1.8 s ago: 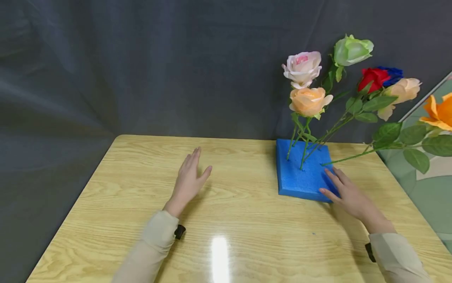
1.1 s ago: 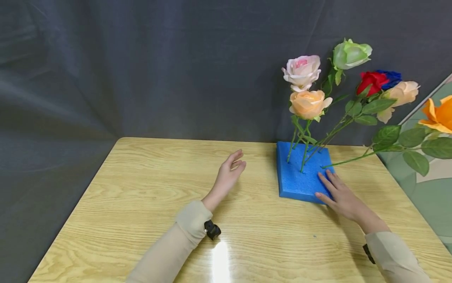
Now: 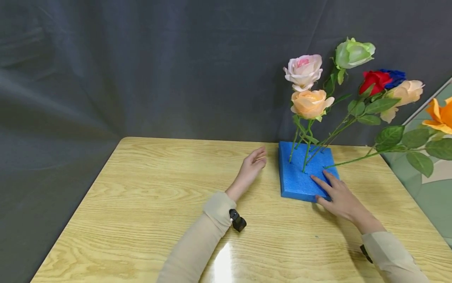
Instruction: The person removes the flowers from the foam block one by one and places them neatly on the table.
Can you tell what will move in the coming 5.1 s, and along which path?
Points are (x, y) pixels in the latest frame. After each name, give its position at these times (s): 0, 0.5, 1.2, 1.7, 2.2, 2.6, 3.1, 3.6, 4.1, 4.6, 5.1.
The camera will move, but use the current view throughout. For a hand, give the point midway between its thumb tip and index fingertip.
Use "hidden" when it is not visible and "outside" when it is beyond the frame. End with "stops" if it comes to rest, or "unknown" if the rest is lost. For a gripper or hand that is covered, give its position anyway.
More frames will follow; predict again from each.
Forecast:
pale pink rose: (299, 117) (299, 117) (299, 117) (299, 117) (299, 117) (299, 122) (286, 131) (282, 130) (278, 127) stops
left hand: (270, 153) (274, 155) (283, 151) (289, 151) (294, 152) (298, 152) (296, 153) (294, 153) stops

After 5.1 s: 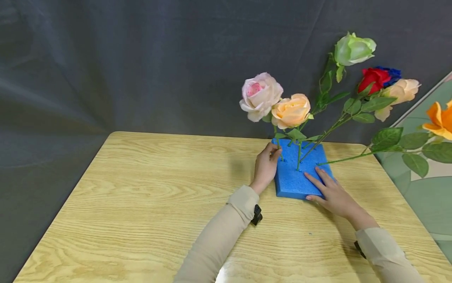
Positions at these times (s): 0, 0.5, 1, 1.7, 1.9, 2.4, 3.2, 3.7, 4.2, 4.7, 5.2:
pale pink rose: (274, 126) (272, 125) (270, 124) (261, 123) (240, 111) (216, 117) (208, 121) (201, 123) (192, 129) (184, 136) (171, 144)
left hand: (287, 150) (286, 149) (285, 148) (281, 146) (271, 134) (250, 135) (240, 139) (231, 143) (218, 152) (205, 161) (184, 169)

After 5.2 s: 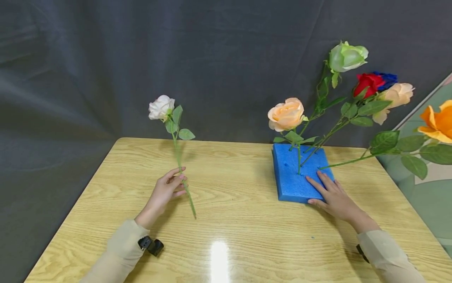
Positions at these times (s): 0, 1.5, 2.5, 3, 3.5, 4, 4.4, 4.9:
pale pink rose: (176, 148) (143, 168) (125, 170) (124, 173) stops
left hand: (188, 171) (143, 186) (124, 187) (121, 189) (122, 191) (122, 191) (121, 182) (158, 166)
right hand: (312, 188) (312, 188) (312, 189) (311, 189) (311, 189) (312, 187) (321, 182) (340, 177)

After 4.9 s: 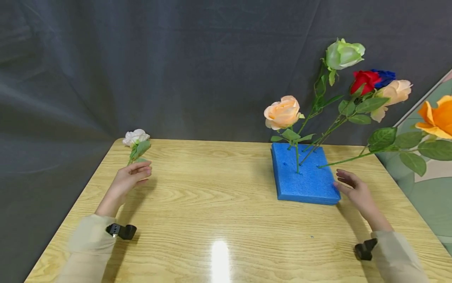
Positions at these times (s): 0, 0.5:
left hand: (155, 166) (207, 166)

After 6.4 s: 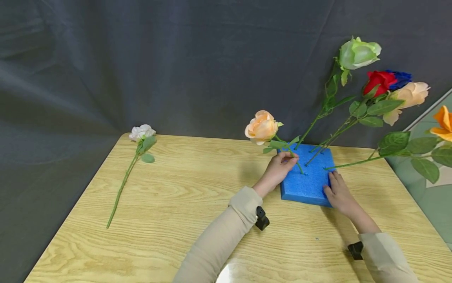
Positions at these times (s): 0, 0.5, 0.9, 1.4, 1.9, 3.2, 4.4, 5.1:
peach rose: (282, 144) (281, 145) (283, 146) (282, 147) (281, 146) (267, 140) (241, 161) (223, 159)
left hand: (304, 158) (302, 158) (304, 158) (303, 159) (303, 159) (285, 150) (253, 171) (232, 171)

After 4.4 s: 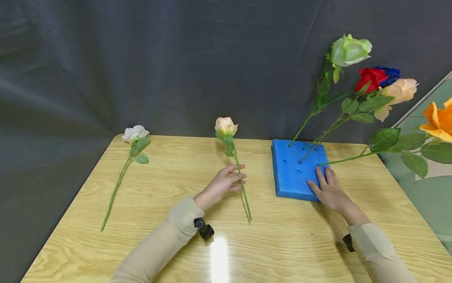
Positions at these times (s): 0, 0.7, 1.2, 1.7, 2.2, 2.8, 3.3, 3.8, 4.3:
peach rose: (237, 160) (218, 159) (195, 156) (172, 156) (155, 164) (149, 167) (150, 167) (150, 169) (149, 171)
left hand: (248, 170) (227, 170) (200, 165) (176, 165) (159, 170) (152, 173) (152, 174) (151, 174) (158, 164)

